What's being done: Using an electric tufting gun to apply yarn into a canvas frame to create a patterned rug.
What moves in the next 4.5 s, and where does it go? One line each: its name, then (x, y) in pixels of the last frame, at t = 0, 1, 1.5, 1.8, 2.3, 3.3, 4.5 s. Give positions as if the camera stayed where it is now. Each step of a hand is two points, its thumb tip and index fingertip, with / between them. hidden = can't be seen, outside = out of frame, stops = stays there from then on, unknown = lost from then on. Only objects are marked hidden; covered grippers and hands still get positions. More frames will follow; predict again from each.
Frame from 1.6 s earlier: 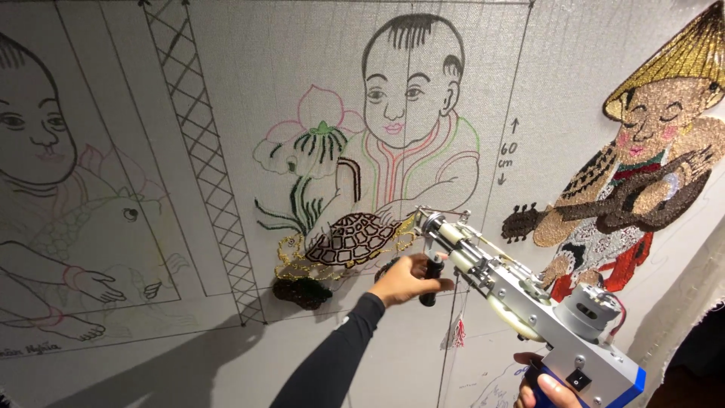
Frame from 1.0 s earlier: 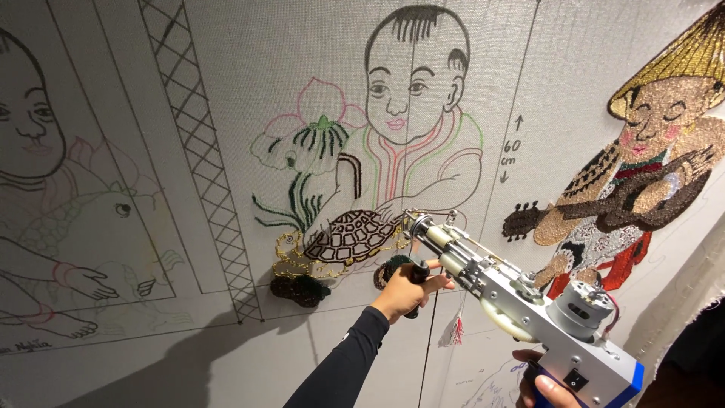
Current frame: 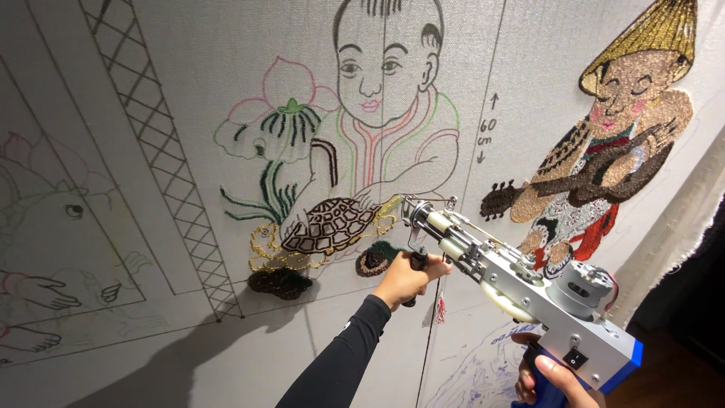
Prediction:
silver and blue electric tufting gun: (537, 299) (523, 251) (521, 247) (521, 247) (520, 247) (522, 246) (503, 239)
left hand: (448, 268)/(447, 269) (450, 223)/(446, 229) (446, 222)/(446, 228) (448, 221)/(446, 227) (447, 221)/(445, 226) (451, 221)/(447, 227) (443, 213)/(440, 221)
right hand: (539, 361)/(521, 339) (515, 297)/(507, 288) (514, 292)/(506, 286) (514, 290)/(506, 283) (514, 290)/(505, 282) (517, 291)/(508, 281) (493, 284)/(495, 276)

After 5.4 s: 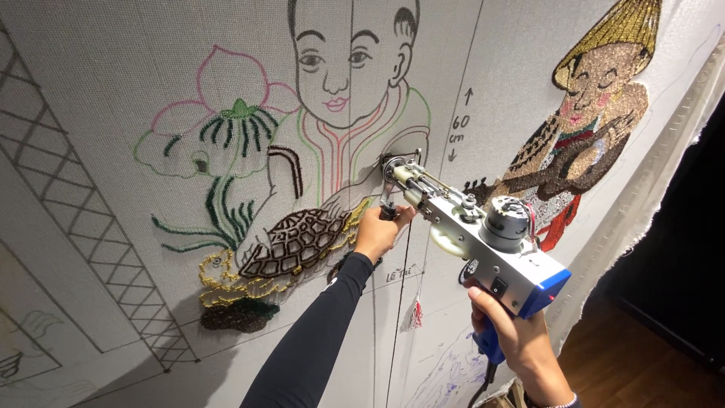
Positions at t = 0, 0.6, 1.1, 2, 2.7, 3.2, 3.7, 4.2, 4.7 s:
left hand: (407, 213)/(407, 215) (414, 206)/(407, 219) (412, 204)/(403, 218) (407, 202)/(397, 217) (407, 198)/(397, 211) (407, 198)/(397, 213) stops
right hand: (473, 293)/(475, 296) (472, 289)/(476, 295) (472, 287)/(475, 293) (471, 284)/(460, 287) (471, 280)/(456, 284) (473, 279)/(459, 286) (478, 276)/(459, 281) (483, 275)/(463, 284) (488, 274)/(463, 281)

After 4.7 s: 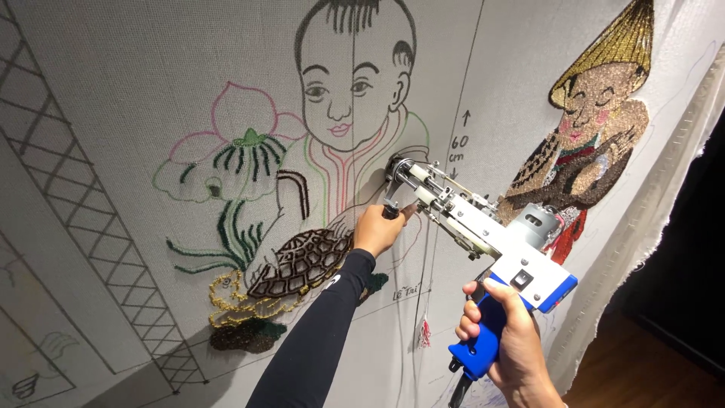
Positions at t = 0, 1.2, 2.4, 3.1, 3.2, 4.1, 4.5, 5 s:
silver and blue electric tufting gun: (495, 239) (499, 237) (504, 238) (508, 239) (517, 242) (592, 254) (596, 252) (582, 245)
left hand: (413, 211)/(398, 228) (411, 206)/(392, 221) (408, 202)/(390, 216) (417, 205)/(396, 220) (426, 210)/(407, 224) (500, 233)/(496, 233) (503, 234)/(499, 235) (488, 236)/(485, 239)
right hand: (493, 284)/(469, 292) (498, 278)/(472, 288) (503, 275)/(474, 285) (511, 279)/(474, 282) (526, 283)/(485, 285) (631, 312)/(572, 307) (633, 310)/(577, 302) (610, 297)/(565, 290)

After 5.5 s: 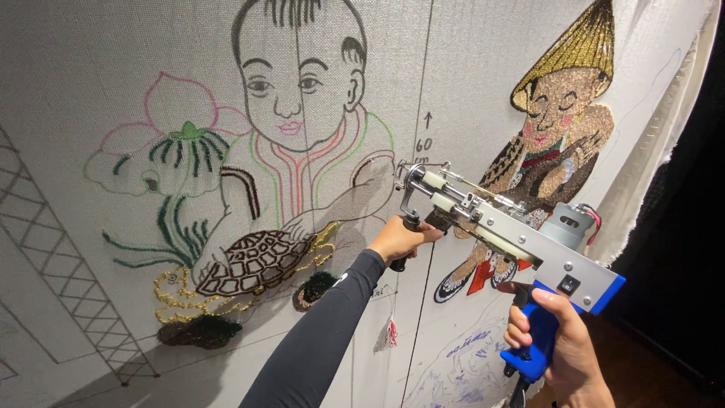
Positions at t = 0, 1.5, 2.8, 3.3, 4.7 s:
silver and blue electric tufting gun: (520, 241) (480, 224) (465, 218) stops
left hand: (440, 236)/(434, 237) (407, 212)/(393, 217) (401, 201)/(394, 206) (401, 199)/(394, 206) (400, 195)/(395, 201)
right hand: (539, 291)/(511, 294) (473, 269)/(464, 266) (471, 277)/(480, 250) (479, 280)/(484, 266) (507, 276)/(497, 237)

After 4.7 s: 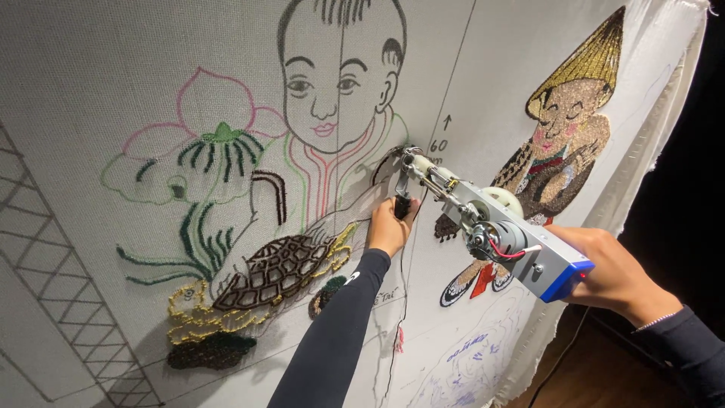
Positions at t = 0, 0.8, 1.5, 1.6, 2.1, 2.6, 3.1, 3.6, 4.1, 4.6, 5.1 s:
silver and blue electric tufting gun: (493, 226) (494, 223) (494, 223) (493, 224) (489, 222) (485, 222) (487, 223) (499, 222) (502, 222) (502, 223) (554, 245)
left hand: (417, 201)/(409, 207) (411, 201)/(407, 206) (410, 205)/(408, 206) (410, 203)/(406, 208) (407, 205)/(399, 206) (407, 205)/(401, 205) (406, 206)/(397, 211) (412, 215)/(397, 210) (410, 217)/(398, 208) (411, 212)/(402, 207) (460, 218)/(464, 218)
right hand: (541, 280)/(529, 242) (551, 271)/(538, 222) (549, 274)/(536, 224) (547, 273)/(535, 224) (550, 264)/(534, 219) (552, 256)/(534, 210) (560, 263)/(537, 211) (576, 218)/(540, 193) (579, 214)/(541, 188) (581, 217)/(542, 190) (623, 282)/(602, 246)

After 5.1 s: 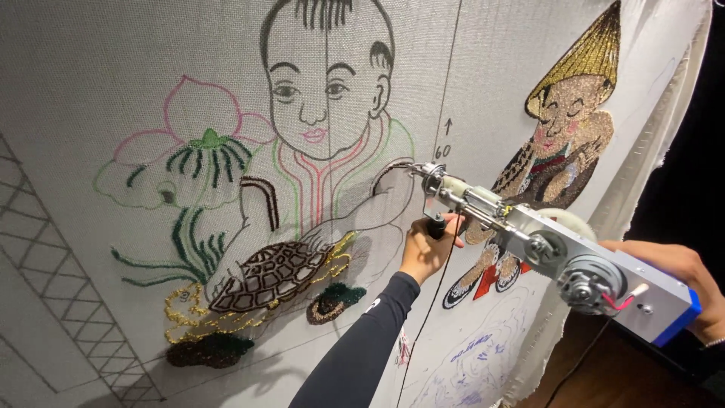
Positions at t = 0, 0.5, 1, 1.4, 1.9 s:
silver and blue electric tufting gun: (549, 249) (590, 265) (505, 266) (358, 285) (329, 306)
left hand: (456, 221)/(460, 220) (482, 236)/(480, 237) (418, 286)/(424, 281) (309, 331)/(319, 322) (274, 365)/(285, 356)
right hand: (619, 287)/(599, 251) (607, 328)/(596, 307) (574, 315)/(529, 300) (458, 187)/(448, 189) (425, 180)/(429, 183)

